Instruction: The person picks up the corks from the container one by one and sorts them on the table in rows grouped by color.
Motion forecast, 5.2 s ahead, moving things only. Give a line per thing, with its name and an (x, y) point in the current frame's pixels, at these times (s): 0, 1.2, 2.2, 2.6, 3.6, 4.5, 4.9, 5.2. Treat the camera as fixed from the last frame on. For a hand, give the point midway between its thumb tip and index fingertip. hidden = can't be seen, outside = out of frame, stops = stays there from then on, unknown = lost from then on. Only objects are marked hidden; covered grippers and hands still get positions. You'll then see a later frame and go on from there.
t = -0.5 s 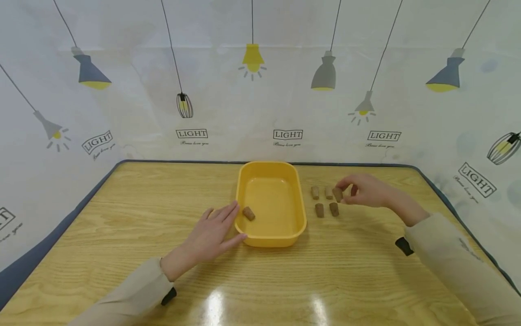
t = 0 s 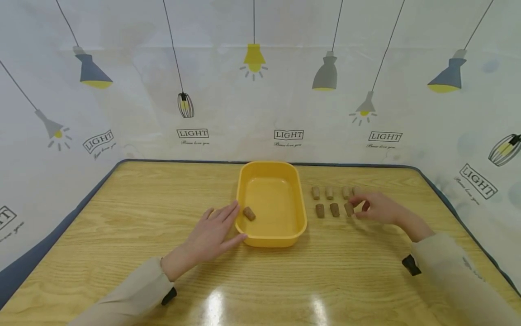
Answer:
right hand: (346, 207) (346, 206) (310, 186) (290, 182) (254, 186) (252, 205) (253, 209) (252, 212)

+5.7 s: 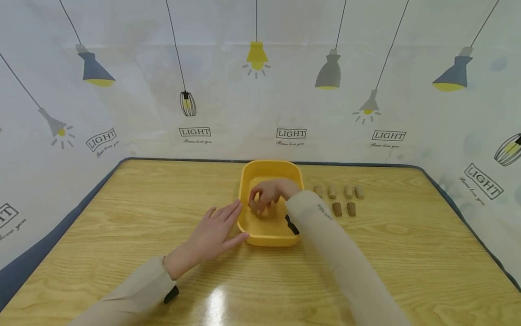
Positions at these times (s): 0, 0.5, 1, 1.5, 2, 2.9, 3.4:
dark brown cork: (254, 206) (262, 198) (276, 197) (292, 191) (317, 189) (359, 207) (364, 209)
right hand: (256, 206) (264, 198) (276, 197) (291, 192) (314, 189) (355, 203) (360, 207)

